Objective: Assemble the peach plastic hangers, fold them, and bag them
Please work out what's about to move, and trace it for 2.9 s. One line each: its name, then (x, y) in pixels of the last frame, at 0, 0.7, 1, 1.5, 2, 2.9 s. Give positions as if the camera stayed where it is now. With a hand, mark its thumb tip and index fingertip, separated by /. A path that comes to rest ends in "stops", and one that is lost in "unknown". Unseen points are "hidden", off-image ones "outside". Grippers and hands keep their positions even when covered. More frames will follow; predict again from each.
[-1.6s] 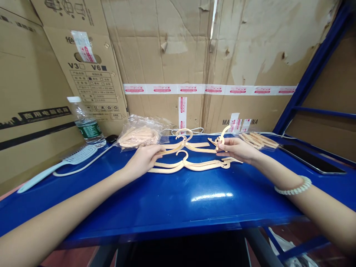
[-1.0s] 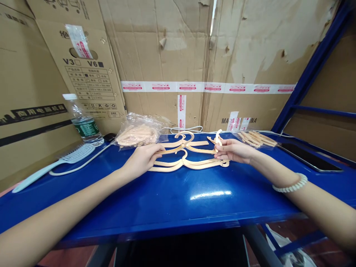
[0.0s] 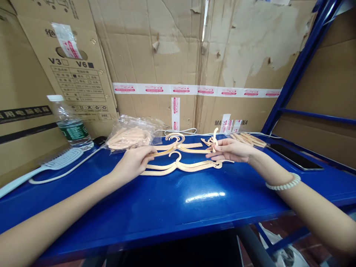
peach plastic hanger: (177, 146) (177, 148) (177, 145) (176, 141) (170, 152) (178, 162)
small peach hook piece: (215, 139) (212, 140) (215, 137) (220, 134) (218, 145) (220, 162)
left hand: (152, 155)/(156, 156) (154, 156)/(157, 157) (153, 156)/(156, 157) (158, 161)/(160, 160) (144, 164)/(139, 165) (152, 174)/(149, 177)
right hand: (213, 148)/(211, 150) (209, 150)/(211, 150) (207, 147)/(212, 147) (207, 143)/(214, 142) (219, 142)/(215, 142) (223, 165)/(225, 163)

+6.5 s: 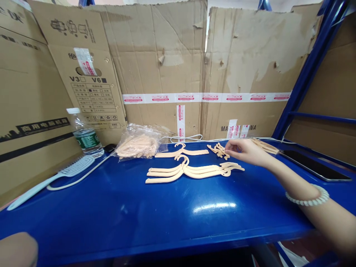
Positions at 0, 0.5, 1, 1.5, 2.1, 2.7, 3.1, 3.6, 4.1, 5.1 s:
peach plastic hanger: (182, 151) (182, 151) (182, 151) (182, 151) (182, 151) (181, 152) (181, 152) (182, 148) (182, 140) (186, 162)
small peach hook piece: hidden hidden hidden hidden hidden (218, 149) (217, 143) (216, 141) (228, 128) (223, 150)
right hand: (225, 152)/(227, 154) (224, 152)/(226, 155) (225, 147)/(226, 149) (212, 148)/(210, 150) (222, 155)/(216, 153) (219, 152)/(216, 153) (217, 143)/(216, 144) (218, 135)/(216, 137) (219, 144)/(224, 142) (221, 161)/(222, 160)

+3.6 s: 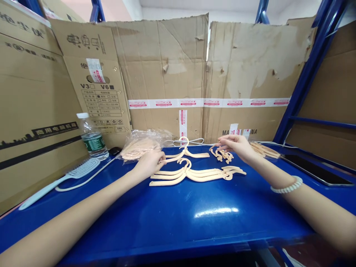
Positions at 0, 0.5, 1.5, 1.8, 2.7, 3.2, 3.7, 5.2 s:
peach plastic hanger: (185, 151) (185, 144) (189, 165) (189, 165) (188, 161) (184, 155) (187, 172) (187, 170)
small peach hook piece: (217, 145) (229, 133) (225, 153) (225, 154) (228, 148) (230, 144) (231, 170) (229, 167)
left hand: (164, 162)/(163, 163) (164, 161)/(164, 162) (161, 173)/(163, 174) (162, 172)/(164, 174) (161, 174)/(164, 174) (161, 177)/(164, 176) (154, 183)/(155, 187) (161, 185)/(166, 178)
right hand: (219, 139)/(218, 141) (221, 148)/(226, 146) (223, 164)/(224, 164) (222, 165)/(225, 164) (216, 162)/(224, 160) (223, 149)/(221, 149) (237, 170)/(235, 168) (206, 184)/(200, 168)

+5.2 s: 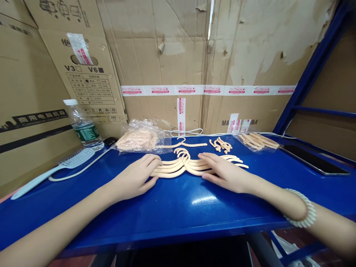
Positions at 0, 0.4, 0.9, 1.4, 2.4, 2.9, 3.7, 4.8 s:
left hand: (157, 174)/(162, 168) (157, 173)/(164, 164) (158, 172)/(164, 162) (156, 171)/(164, 161) (145, 161)/(148, 163) (147, 160)/(149, 163) (147, 159)/(150, 163) (150, 162)/(153, 163)
right hand: (204, 173)/(198, 158) (200, 169)/(196, 157) (201, 168)/(195, 157) (200, 170)/(194, 157) (249, 122)/(236, 130) (250, 120)/(237, 130) (246, 123)/(235, 132) (243, 125)/(232, 134)

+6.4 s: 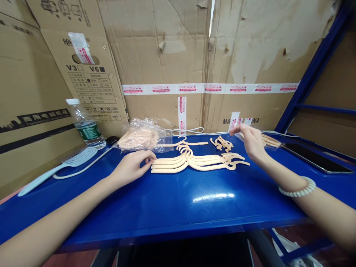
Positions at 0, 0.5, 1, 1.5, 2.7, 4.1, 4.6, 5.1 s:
peach plastic hanger: (184, 142) (184, 142) (184, 142) (183, 139) (176, 151) (176, 153) stops
small peach hook piece: hidden hidden hidden hidden (216, 142) (206, 142) (221, 135) (217, 142)
left hand: (152, 161)/(154, 162) (150, 159)/(154, 162) (152, 159)/(155, 163) (153, 161)/(155, 162) (164, 165)/(170, 164) stops
right hand: (240, 124)/(231, 134) (234, 127)/(228, 136) (210, 140)/(206, 140) (205, 139)/(203, 139) (210, 150)/(215, 150) (213, 143)/(212, 142) (213, 150)/(215, 145) (213, 152)/(215, 154)

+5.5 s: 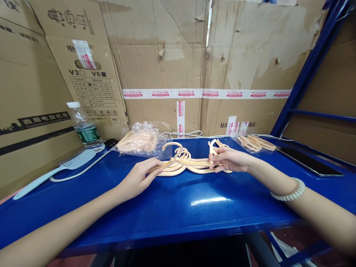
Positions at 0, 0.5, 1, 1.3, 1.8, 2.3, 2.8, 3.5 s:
peach plastic hanger: (176, 158) (176, 159) (174, 152) (174, 152) (175, 154) (184, 168) stops
small peach hook piece: (212, 149) (213, 147) (214, 143) (220, 141) (221, 142) (230, 162) (231, 169) (230, 169)
left hand: (163, 168)/(168, 168) (162, 169)/(167, 169) (162, 168)/(165, 165) (159, 166)/(160, 165) (159, 168)/(160, 167) (162, 176)/(163, 176) (163, 180)/(164, 184) (162, 176)/(164, 179)
right hand: (208, 160)/(213, 158) (206, 163)/(212, 159) (207, 152)/(210, 150) (213, 145)/(211, 144) (215, 143)/(213, 143) (238, 162)/(231, 160) (237, 170)/(237, 169) (238, 170)/(237, 167)

